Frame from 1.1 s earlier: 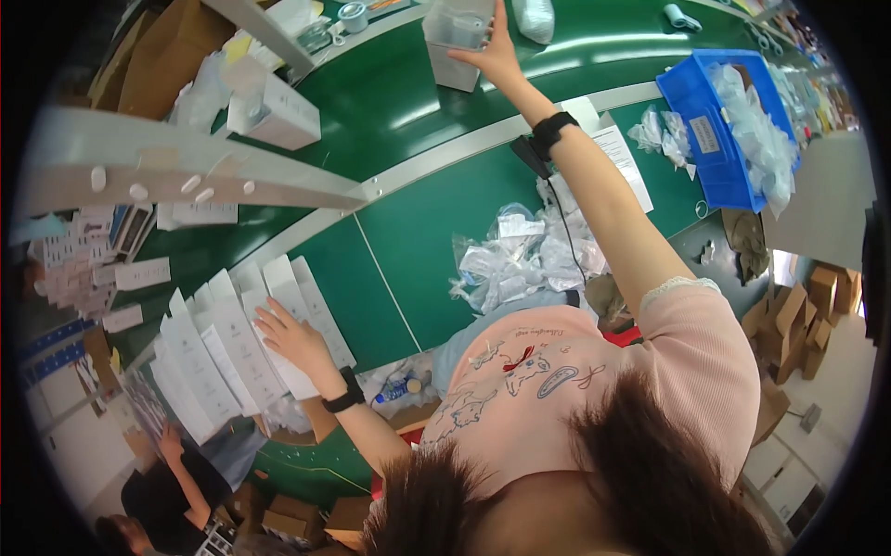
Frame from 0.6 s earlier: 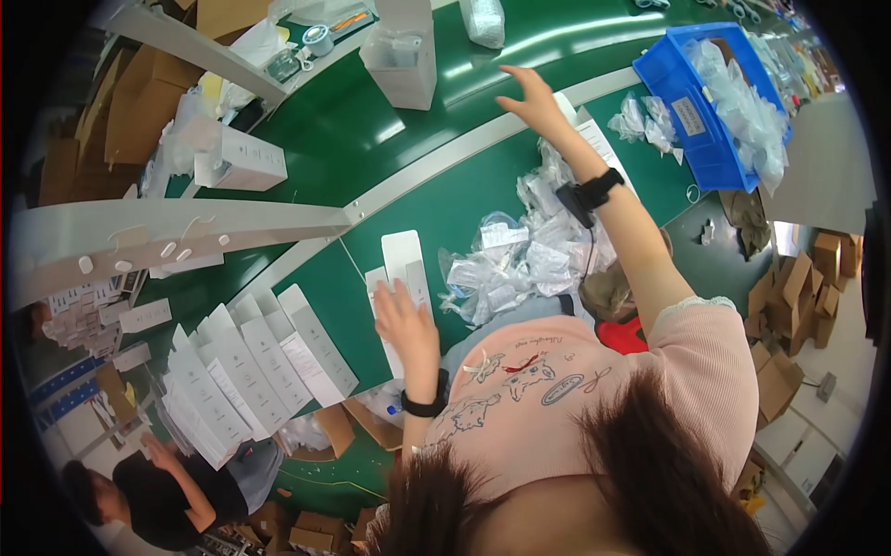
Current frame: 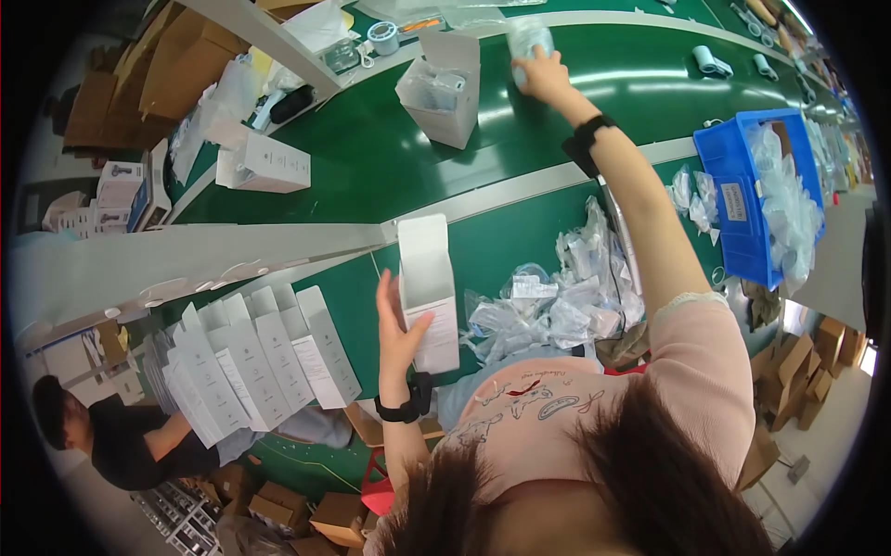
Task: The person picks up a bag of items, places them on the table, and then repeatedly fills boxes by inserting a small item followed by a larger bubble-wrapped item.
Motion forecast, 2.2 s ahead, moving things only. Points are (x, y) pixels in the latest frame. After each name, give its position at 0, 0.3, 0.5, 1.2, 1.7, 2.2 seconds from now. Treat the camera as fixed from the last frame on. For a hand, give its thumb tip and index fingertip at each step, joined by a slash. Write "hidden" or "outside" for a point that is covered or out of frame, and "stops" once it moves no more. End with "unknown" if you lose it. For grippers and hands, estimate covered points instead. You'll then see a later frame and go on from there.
white carton with flap: (429, 299) (436, 254) (454, 247) (428, 242) (427, 290) (427, 289)
bubble-wrapped item: (530, 53) (511, 123) (524, 124) (449, 318) (441, 347) (436, 360)
printed instruction leaflet: (645, 229) (645, 229) (645, 229) (645, 229) (650, 227) (594, 221)
left hand: (432, 313)/(396, 274) (451, 288)/(412, 246) (470, 280)/(431, 249) (470, 279)/(421, 273) (453, 314)/(406, 303) (440, 314)/(421, 301)
right hand: (519, 91)/(515, 63) (503, 126)/(489, 89) (504, 106)/(510, 57) (453, 267)/(443, 240) (602, 215)/(604, 196) (595, 215)/(598, 195)

